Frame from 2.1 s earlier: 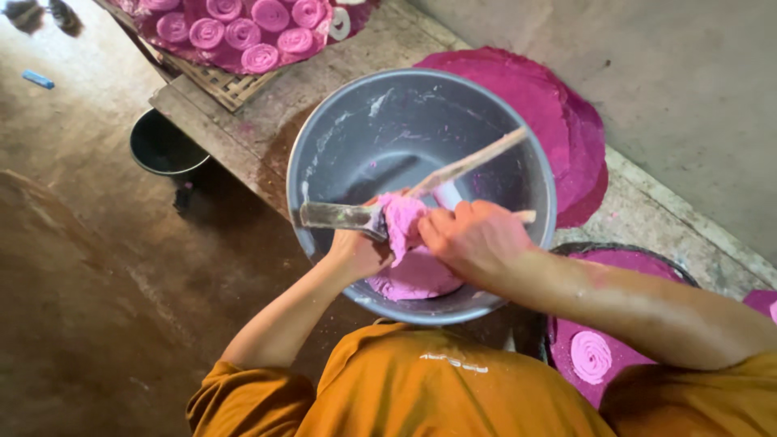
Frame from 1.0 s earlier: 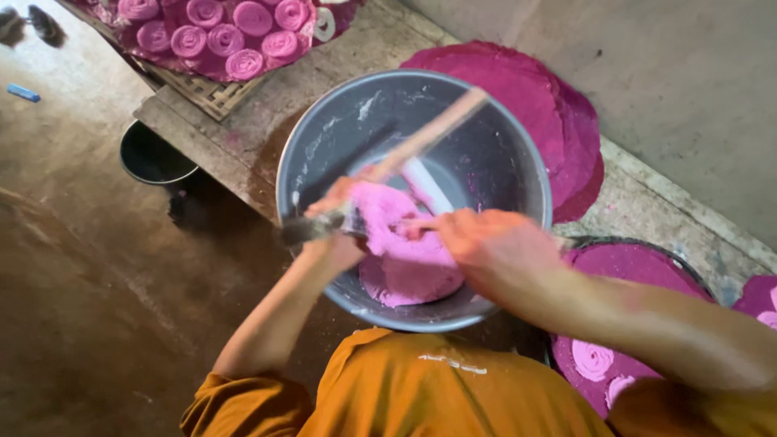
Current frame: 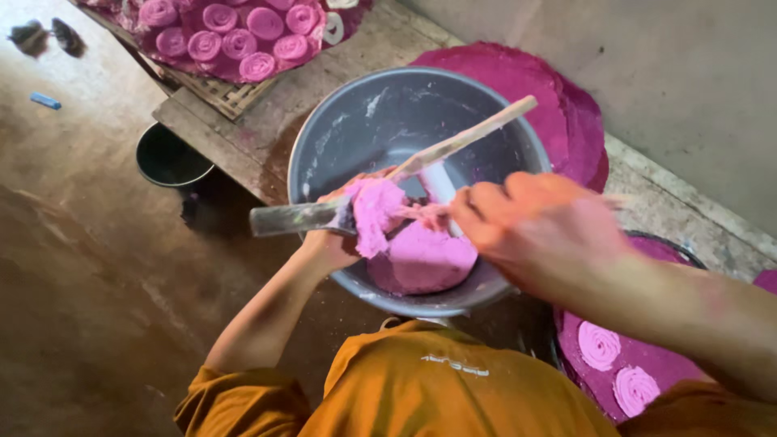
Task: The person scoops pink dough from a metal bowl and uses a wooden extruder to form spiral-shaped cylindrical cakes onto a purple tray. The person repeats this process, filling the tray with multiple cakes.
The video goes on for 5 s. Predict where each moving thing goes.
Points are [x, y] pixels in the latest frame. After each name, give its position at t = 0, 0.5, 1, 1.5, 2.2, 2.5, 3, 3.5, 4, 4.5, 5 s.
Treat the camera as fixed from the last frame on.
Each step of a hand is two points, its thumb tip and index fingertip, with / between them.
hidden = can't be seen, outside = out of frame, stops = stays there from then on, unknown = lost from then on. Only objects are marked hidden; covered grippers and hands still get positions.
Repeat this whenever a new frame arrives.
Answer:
wooden dough extruder: [379, 194] [347, 163] [353, 149] [311, 103] [590, 378] [692, 414] outside outside [720, 360] [727, 361] [700, 335]
small wooden spatula: [449, 212] [440, 182] [438, 189] [419, 244] [439, 269] stops
round purple tray with dark rim: [637, 322] [637, 322] [637, 322] [637, 322] [637, 322] [637, 322] [758, 363] [645, 320] [708, 309] [675, 309] [675, 309]
left hand: [394, 218]/[392, 182] [371, 184]/[346, 148] [376, 174]/[368, 148] [328, 145]/[320, 123] [577, 374]/[580, 345] [653, 419]/[663, 396] [677, 294]/[675, 259] [562, 259]/[548, 248] [644, 275]/[649, 250] [694, 288]/[743, 273] [645, 237]/[672, 244]
right hand: [499, 232]/[494, 227] [460, 211]/[440, 168] [443, 206]/[435, 191] [436, 256]/[418, 235] outside outside outside/[759, 432] outside/[774, 421] outside/[693, 391] outside/[723, 425] outside/[707, 407]

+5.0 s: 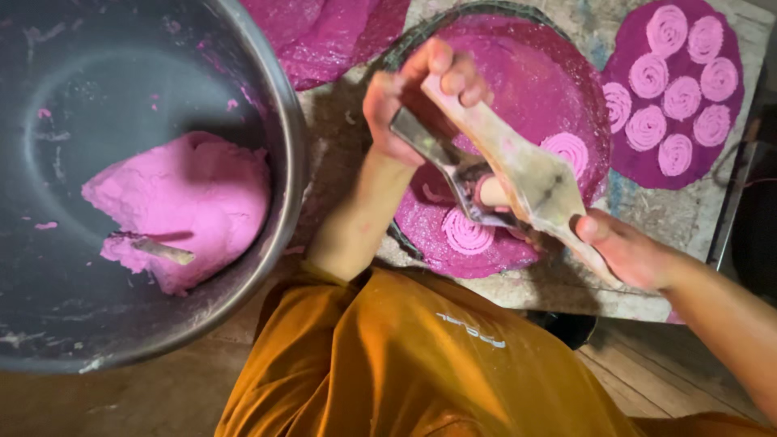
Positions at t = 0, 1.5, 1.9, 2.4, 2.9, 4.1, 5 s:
wooden dough extruder: [504, 182] [513, 182] [487, 168] [560, 174] [598, 198] [668, 227] [635, 232]
left hand: [391, 80]/[431, 78] [422, 55]/[458, 56] [389, 21]/[429, 29] [477, 12]/[548, 16] [476, 214]/[481, 211] [455, 114]/[468, 105] [411, 195]/[413, 184]
right hand: [590, 227]/[541, 228] [582, 223]/[534, 242] [545, 216]/[502, 233] [628, 238]/[567, 234] [670, 288]/[588, 230] [685, 309]/[606, 238] [657, 310]/[578, 241]

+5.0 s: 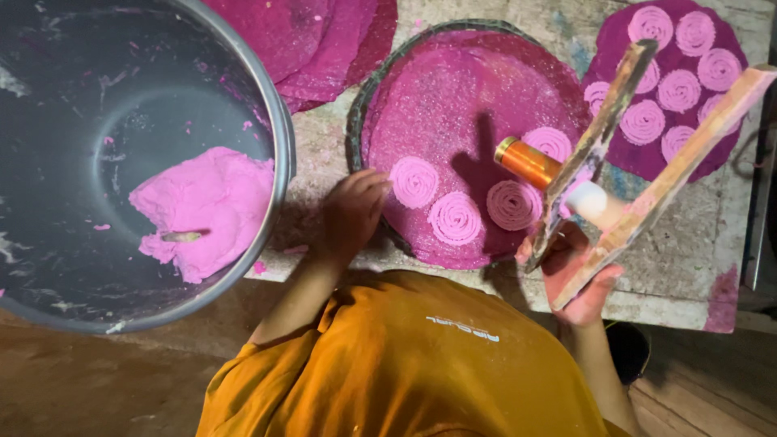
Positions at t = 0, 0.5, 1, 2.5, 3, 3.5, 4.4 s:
wooden dough extruder: [597, 200] [601, 203] [599, 203] [396, 161] [406, 150] [407, 145] [385, 142]
left hand: [385, 193]/[387, 183] [389, 190]/[379, 183] [393, 197]/[382, 177] [279, 88]/[308, 96] [281, 78]/[318, 87] [278, 61]/[315, 67] [258, 50]/[296, 59]
right hand: [626, 274]/[550, 220] [626, 279]/[553, 227] [626, 278]/[556, 226] [459, 182]/[460, 211] [482, 174]/[481, 206] [479, 169]/[476, 196] [457, 171]/[452, 200]

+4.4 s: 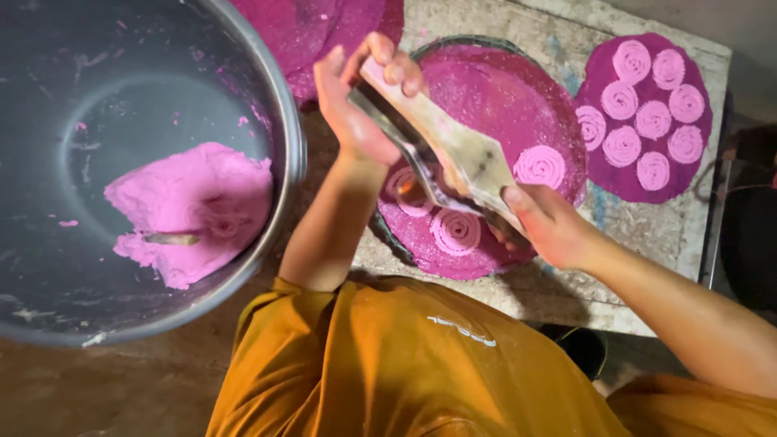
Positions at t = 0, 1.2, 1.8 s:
wooden dough extruder: [449, 158] [602, 171] [633, 206]
left hand: [338, 53]/[378, 67] [484, 177]/[490, 174] [487, 195]/[496, 199]
right hand: [515, 191]/[497, 217] [659, 234]/[593, 222] [677, 279]/[604, 243]

